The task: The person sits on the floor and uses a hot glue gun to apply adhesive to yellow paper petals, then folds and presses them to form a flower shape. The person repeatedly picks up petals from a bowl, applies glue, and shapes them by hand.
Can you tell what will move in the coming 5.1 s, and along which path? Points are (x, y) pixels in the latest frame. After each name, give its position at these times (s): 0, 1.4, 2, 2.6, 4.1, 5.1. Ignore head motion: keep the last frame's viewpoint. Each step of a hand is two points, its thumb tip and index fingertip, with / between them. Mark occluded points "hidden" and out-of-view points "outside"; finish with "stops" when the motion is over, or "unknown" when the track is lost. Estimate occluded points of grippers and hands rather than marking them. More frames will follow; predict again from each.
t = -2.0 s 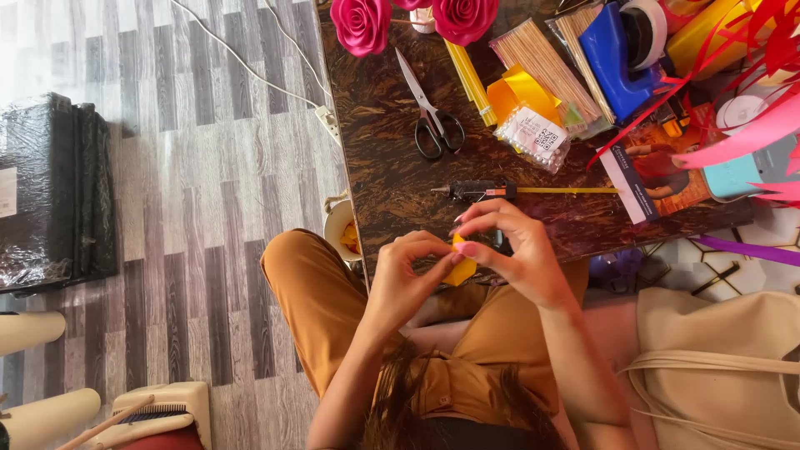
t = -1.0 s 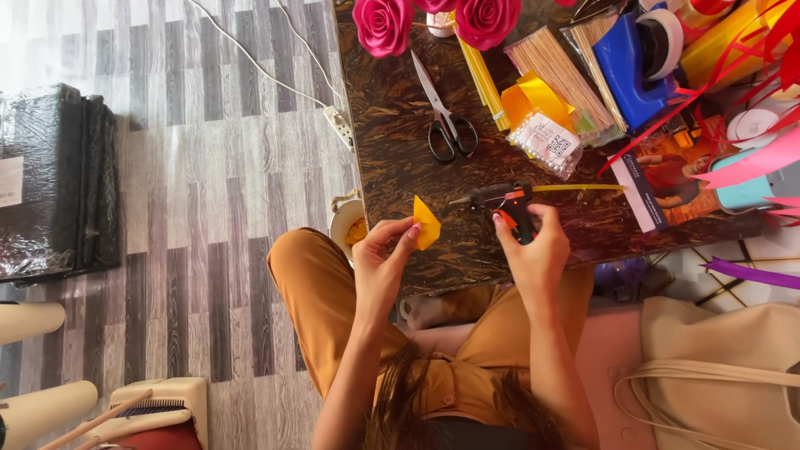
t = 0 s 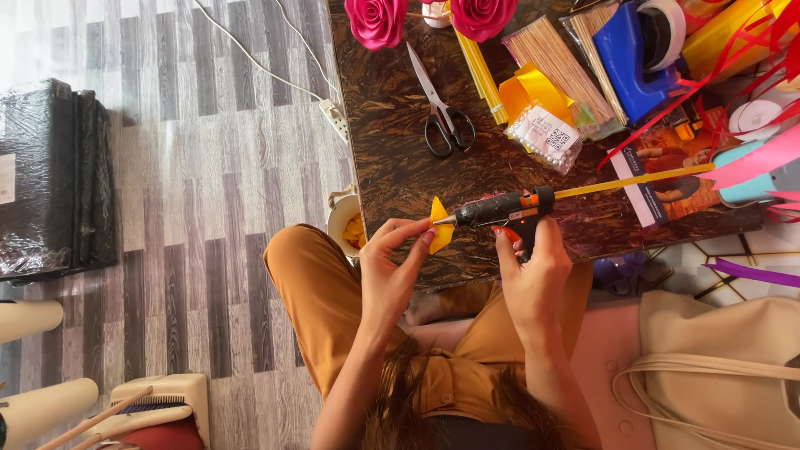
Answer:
black and orange hot glue gun: (510, 207) (508, 218) (506, 219) (505, 219) (496, 200) (495, 202)
folded yellow ribbon petal: (440, 226) (436, 225) (436, 224) (435, 224) (441, 232) (463, 258)
left hand: (434, 233)/(434, 219) (429, 232)/(431, 219) (427, 231)/(430, 218) (426, 231)/(429, 219) (438, 238)/(431, 221) (456, 252)/(458, 243)
right hand: (504, 231)/(522, 239) (499, 227)/(522, 232) (499, 228)/(525, 212) (501, 229)/(527, 206) (501, 222)/(513, 213) (470, 256)/(470, 227)

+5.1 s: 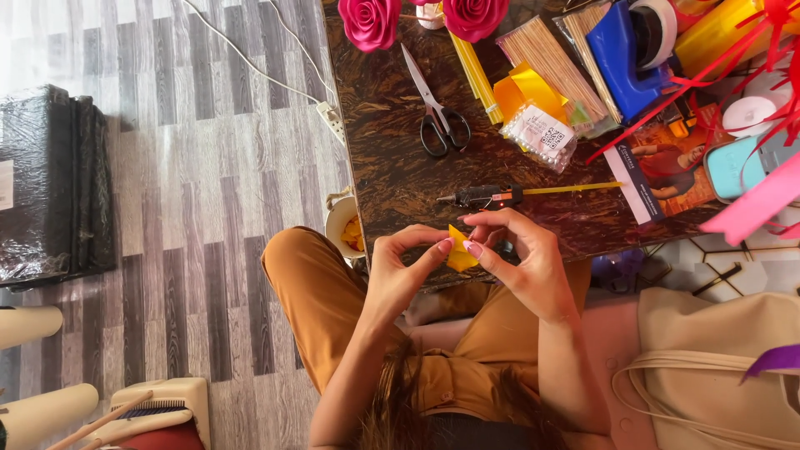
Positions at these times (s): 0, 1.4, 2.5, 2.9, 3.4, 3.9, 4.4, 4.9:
folded yellow ribbon petal: (460, 251) (462, 269) (461, 262) (463, 259) (461, 266) (447, 252) (397, 247) (319, 197)
left hand: (453, 245)/(455, 237) (449, 250)/(460, 241) (453, 258)/(450, 217) (462, 255)/(456, 247) (459, 260)/(456, 256) (433, 250)/(440, 251) (396, 242)/(399, 237) (315, 187)/(315, 190)
right hand: (468, 249)/(466, 220) (466, 250)/(463, 246) (462, 244)/(465, 239) (463, 240)/(466, 240) (464, 246)/(466, 244) (455, 235)/(457, 235) (452, 229)/(450, 230) (706, 279)/(700, 272)

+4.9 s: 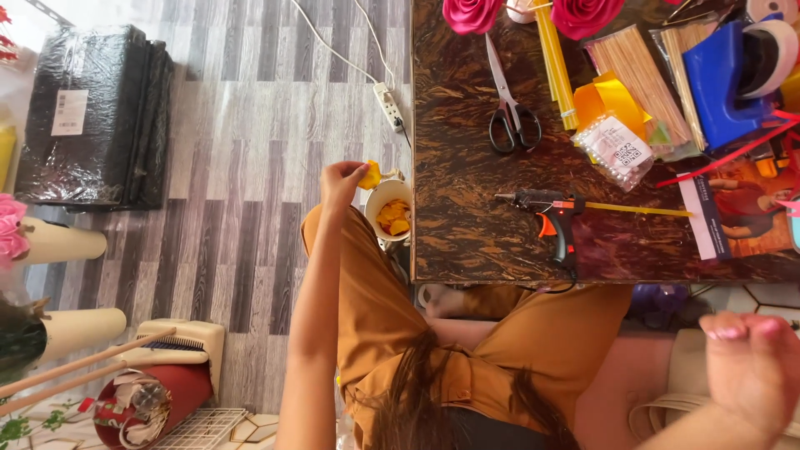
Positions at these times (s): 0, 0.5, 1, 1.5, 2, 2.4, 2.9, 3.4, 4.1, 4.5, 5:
folded yellow ribbon petal: (370, 175) (384, 201) (387, 200) (392, 223) hidden hidden hidden hidden hidden hidden hidden
yellow ribbon strip: hidden hidden hidden hidden hidden hidden hidden (658, 82) (509, 217) (501, 235) (470, 215)
left hand: (369, 164)/(368, 167) (383, 192)/(382, 192) (384, 194)/(378, 193) (383, 229)/(390, 216) (396, 238)/(394, 210) (367, 216)/(376, 204) (353, 272)/(307, 263) (360, 264)/(358, 298) (495, 217)/(508, 228) (532, 241)/(536, 236) (491, 216)/(495, 217)
right hand: (768, 332)/(763, 323) (704, 335)/(692, 343) (673, 322)/(663, 324) (659, 319)/(648, 320) (650, 313)/(639, 315) (678, 296)/(681, 295) (637, 109)/(662, 99) (664, 94)/(676, 96) (537, 238)/(542, 235) (538, 238)/(542, 240) (533, 231)/(582, 227)

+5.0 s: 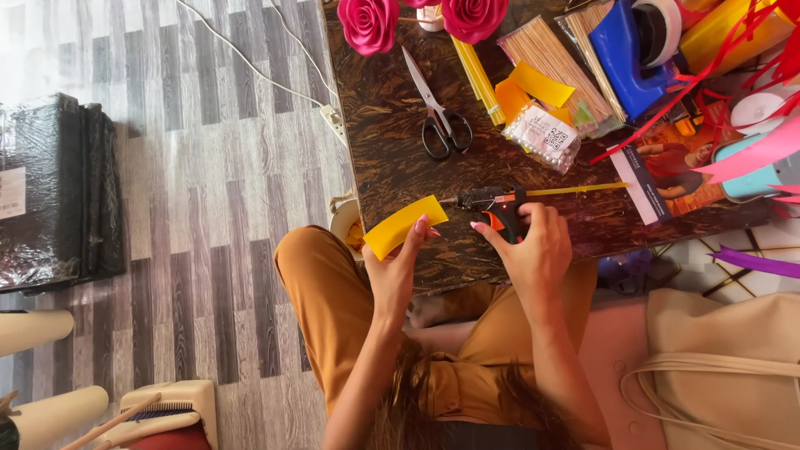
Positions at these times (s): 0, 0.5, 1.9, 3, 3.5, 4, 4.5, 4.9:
black and orange hot glue gun: (494, 199) (540, 202) (529, 203) (500, 181) (486, 185) stops
yellow ribbon strip: (405, 225) (403, 230) (423, 234) (415, 243) (419, 241) (421, 242) (422, 245) (420, 254)
left hand: (425, 222)/(431, 222) (424, 225)/(426, 222) (430, 236)/(428, 252) (441, 244)/(442, 240) (442, 241)/(446, 240) (452, 238)/(453, 228) (450, 241)/(451, 230) (460, 256)/(456, 240)
right hand: (478, 226)/(522, 213) (519, 225)/(533, 224) (517, 217)/(540, 223) (489, 202)/(515, 200) (499, 210)/(518, 196) (461, 235)/(464, 221) (465, 241)/(462, 232) (468, 247)/(461, 240)

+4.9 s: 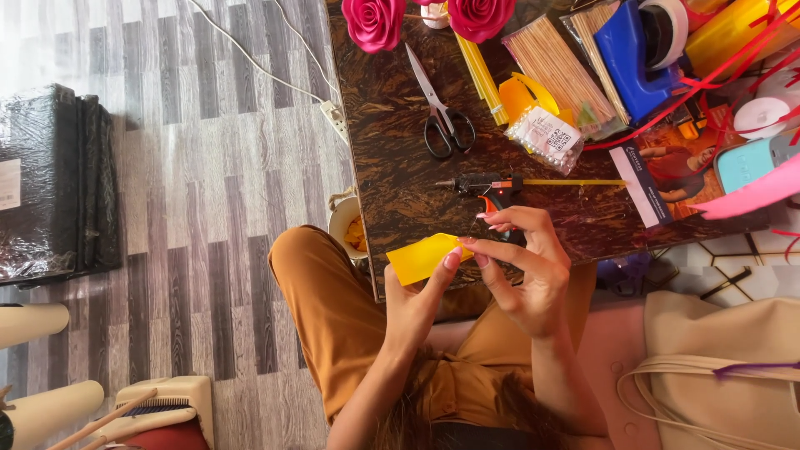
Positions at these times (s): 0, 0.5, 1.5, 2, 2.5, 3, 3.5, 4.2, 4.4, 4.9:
black and orange hot glue gun: (491, 185) (491, 185) (491, 185) (491, 185) (491, 185) (492, 190) (514, 198) (506, 206) stops
yellow ribbon strip: (425, 256) (425, 260) (421, 244) (417, 245) (400, 226) stops
left hand: (466, 259)/(461, 241) (465, 257)/(461, 248) (444, 234)/(436, 239) (461, 238)/(458, 237) (421, 225)/(427, 225) (418, 222)/(427, 224) (420, 221)/(428, 220) (422, 225)/(429, 227) stops
right hand: (474, 250)/(468, 243) (481, 256)/(468, 252) (465, 236)/(467, 228) (462, 232)/(467, 224) (508, 194)/(514, 199) (487, 216)/(520, 205) (501, 223)/(522, 225) stops

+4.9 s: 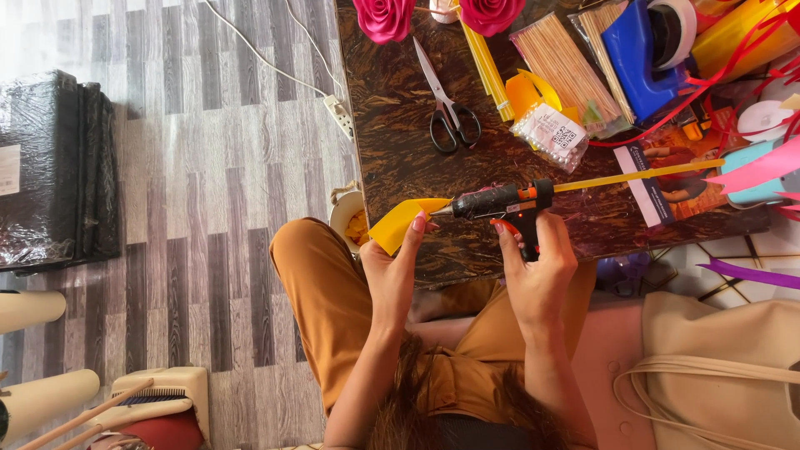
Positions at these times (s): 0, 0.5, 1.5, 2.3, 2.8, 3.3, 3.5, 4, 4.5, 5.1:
yellow ribbon strip: (401, 221) (402, 221) (413, 223) (463, 234) (471, 226) (471, 220) (475, 218) (477, 219) (477, 226) (481, 224)
left hand: (423, 220)/(429, 221) (424, 220)/(429, 219) (435, 224)/(437, 228) (484, 250)/(487, 252) (468, 250)/(480, 248) (471, 258)/(478, 249) (471, 259)/(479, 250) (471, 262)/(478, 254) (474, 265)/(481, 256) (477, 271)/(478, 253)
right hand: (502, 222)/(522, 216) (498, 223)/(521, 219) (494, 222)/(528, 206) (496, 257)/(500, 254) (502, 247)/(501, 252) (496, 250)/(494, 255) (493, 253)/(497, 254) (493, 257)/(499, 253) (494, 259)/(502, 253) (489, 251)/(495, 251)

